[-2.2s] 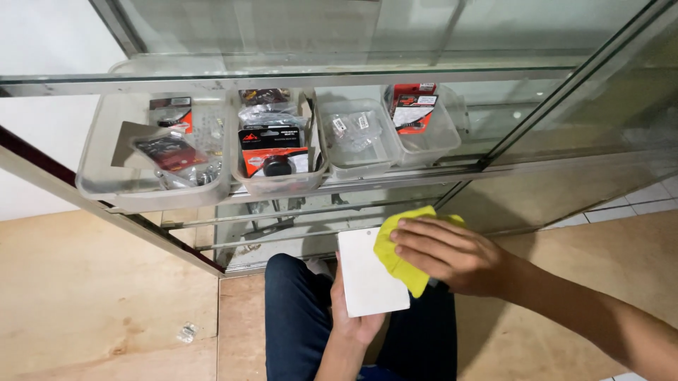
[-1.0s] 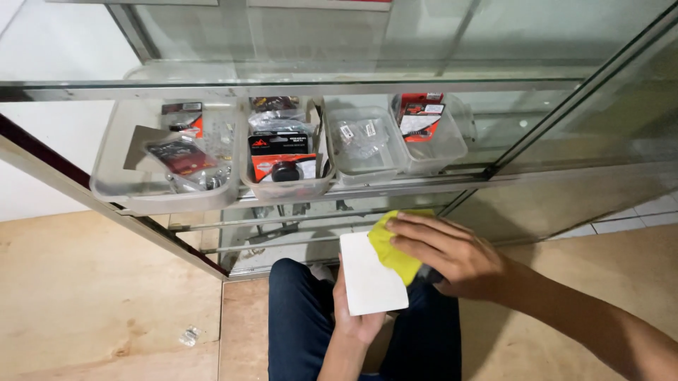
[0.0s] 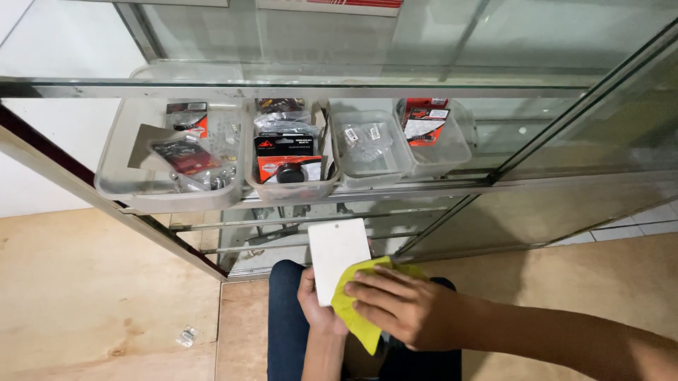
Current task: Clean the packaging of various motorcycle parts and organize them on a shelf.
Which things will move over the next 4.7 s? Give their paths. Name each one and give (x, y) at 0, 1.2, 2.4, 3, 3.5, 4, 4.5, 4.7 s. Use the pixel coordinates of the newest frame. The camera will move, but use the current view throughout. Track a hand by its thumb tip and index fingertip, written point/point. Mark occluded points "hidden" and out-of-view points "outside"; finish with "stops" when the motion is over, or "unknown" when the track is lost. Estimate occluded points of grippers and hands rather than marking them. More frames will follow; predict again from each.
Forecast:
yellow cleaning cloth: (366, 300) (365, 302) (411, 320) (418, 319) (422, 276) (408, 273) (417, 314) (418, 300)
spring blister pack with white back: (341, 261) (345, 260) (378, 272) (392, 279) (388, 284) (383, 279) (382, 274) (378, 269)
left hand: (316, 267)/(342, 243) (317, 269)/(345, 249) (349, 278)/(373, 260) (362, 281)/(394, 265) (367, 282)/(394, 262) (362, 276)/(387, 258) (362, 279)/(371, 266) (354, 276)/(367, 259)
right hand: (382, 322)/(364, 301) (381, 313)/(362, 300) (426, 349)/(417, 333) (421, 364)/(412, 351) (418, 312)/(405, 297) (414, 300)/(401, 285) (411, 347)/(374, 335) (412, 328)/(388, 303)

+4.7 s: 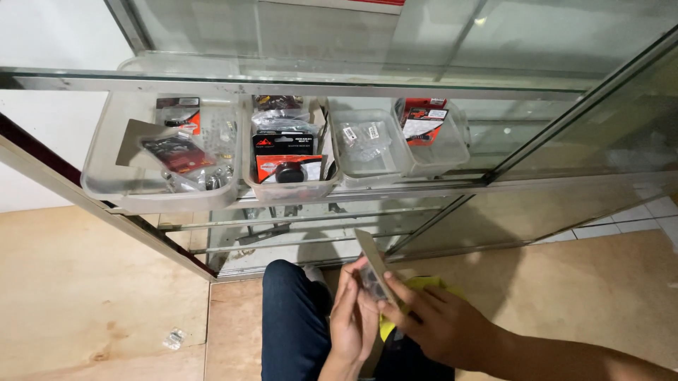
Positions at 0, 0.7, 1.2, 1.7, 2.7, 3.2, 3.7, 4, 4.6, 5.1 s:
yellow cleaning cloth: (415, 302) (412, 338) (430, 238) (405, 308) (403, 240) (390, 294) (410, 321) (415, 277) (434, 341) (428, 270)
spring blister pack with white back: (375, 271) (360, 273) (376, 294) (372, 281) (372, 293) (370, 285) (368, 276) (374, 305) (374, 327) (385, 307)
left hand: (351, 278)/(364, 261) (353, 275)/(340, 234) (365, 295)/(368, 245) (360, 285)/(368, 245) (358, 285)/(373, 246) (351, 282)/(370, 245) (357, 290)/(363, 239) (364, 313)/(372, 248) (364, 355)/(377, 281) (370, 330)/(378, 265)
right hand: (409, 331)/(386, 306) (447, 372)/(439, 365) (435, 257)/(435, 236) (418, 335)/(407, 321) (412, 258)/(408, 243) (404, 327)/(399, 314) (428, 348)/(416, 330) (428, 302)/(421, 291) (451, 370)/(439, 345) (436, 275)/(431, 251)

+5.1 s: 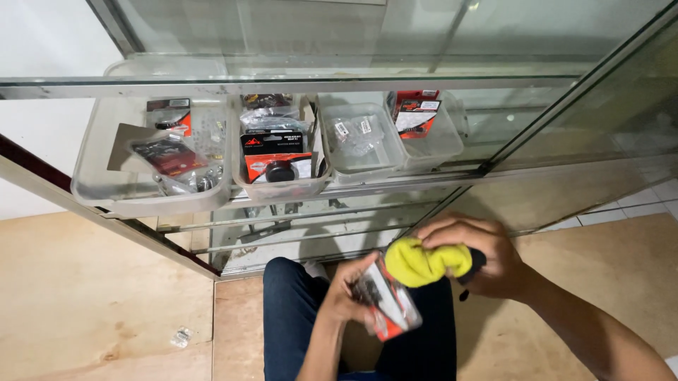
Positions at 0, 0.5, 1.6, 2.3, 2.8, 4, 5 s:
yellow cleaning cloth: (426, 261) (431, 188) (412, 307) (419, 298) (370, 273) (373, 253) (392, 260)
spring blister pack with white back: (386, 298) (385, 244) (363, 230) (397, 253) (376, 219) (348, 232) (356, 272)
left hand: (371, 322)/(378, 257) (362, 259)/(390, 205) (343, 248)/(372, 193) (386, 286)/(407, 211) (357, 215)/(346, 184) (332, 212)/(357, 198) (334, 244)/(362, 225)
right hand: (434, 267)/(429, 242) (435, 201)/(433, 176) (431, 332)/(417, 328) (431, 310)/(421, 263) (384, 281)/(389, 260) (388, 272)/(384, 248) (396, 281)/(406, 265)

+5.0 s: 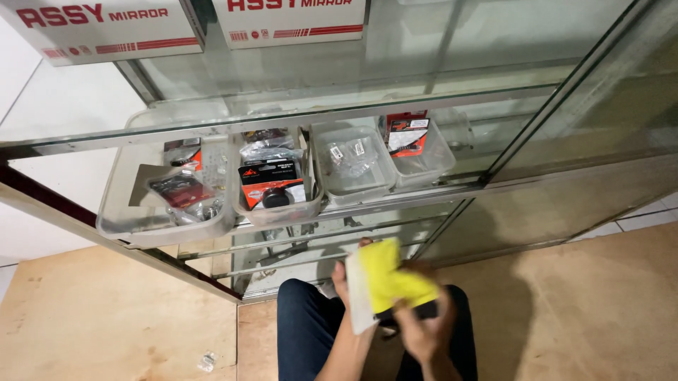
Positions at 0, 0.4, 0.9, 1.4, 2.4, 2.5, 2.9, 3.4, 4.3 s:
yellow cleaning cloth: (394, 277) (351, 303) (360, 265) (353, 309) (417, 284) (412, 312) (407, 316) (410, 332) (401, 324)
spring blister pack with white back: (360, 291) (356, 268) (371, 307) (363, 276) (356, 283) (353, 282) (390, 283) (389, 310) (434, 146)
left hand: (337, 264)/(364, 245) (326, 250)/(361, 235) (352, 261)/(372, 248) (335, 256)/(363, 241) (329, 255)/(353, 252) (326, 254)/(353, 251) (353, 268)/(379, 264) (376, 335)/(388, 305) (430, 164)/(418, 123)
right hand: (399, 299)/(408, 282) (353, 324)/(350, 293) (365, 286)/(358, 261) (380, 339)/(350, 314) (431, 294)/(421, 263) (428, 316)/(416, 272) (416, 330)/(397, 291) (435, 321)/(411, 306) (411, 317)/(405, 319)

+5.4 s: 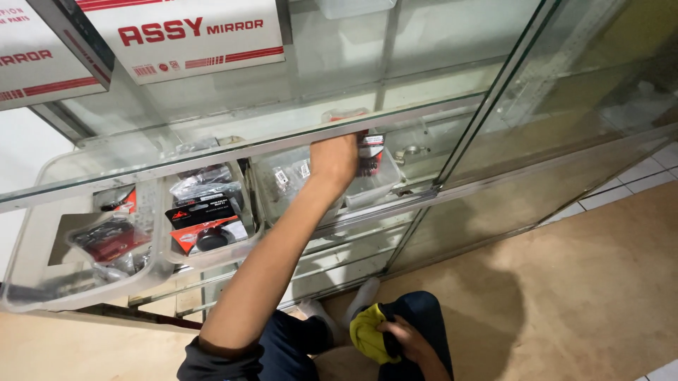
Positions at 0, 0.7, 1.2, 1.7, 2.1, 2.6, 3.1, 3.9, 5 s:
spring blister pack with white back: (368, 155) (368, 153) (366, 155) (367, 155) (367, 158) (365, 149) (362, 151) (361, 154) (353, 156)
left hand: (350, 135)/(358, 118) (361, 147)/(360, 131) (357, 144)/(351, 125) (347, 145)/(348, 119) (353, 143)/(349, 130) (351, 137)/(349, 123) (347, 138)/(341, 128) (344, 135)/(346, 120) (365, 200)/(372, 181)

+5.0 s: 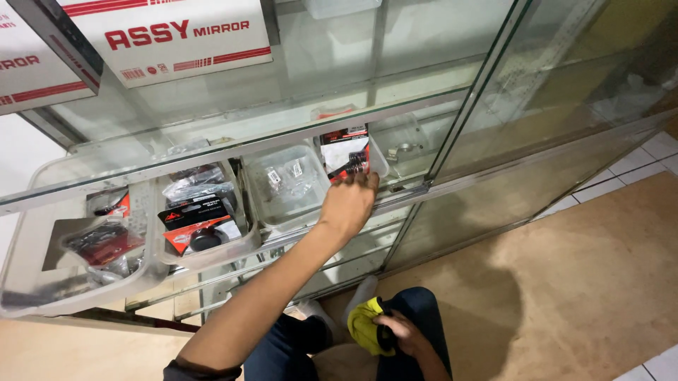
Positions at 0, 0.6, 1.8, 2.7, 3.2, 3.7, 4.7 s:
spring blister pack with white back: (345, 153) (355, 181) (346, 146) (358, 151) stops
left hand: (359, 197)/(365, 178) (370, 213)/(369, 192) (358, 174)/(361, 154) (344, 161)/(350, 148) (355, 171)/(349, 128) (374, 164)/(347, 146) (351, 172)/(346, 133)

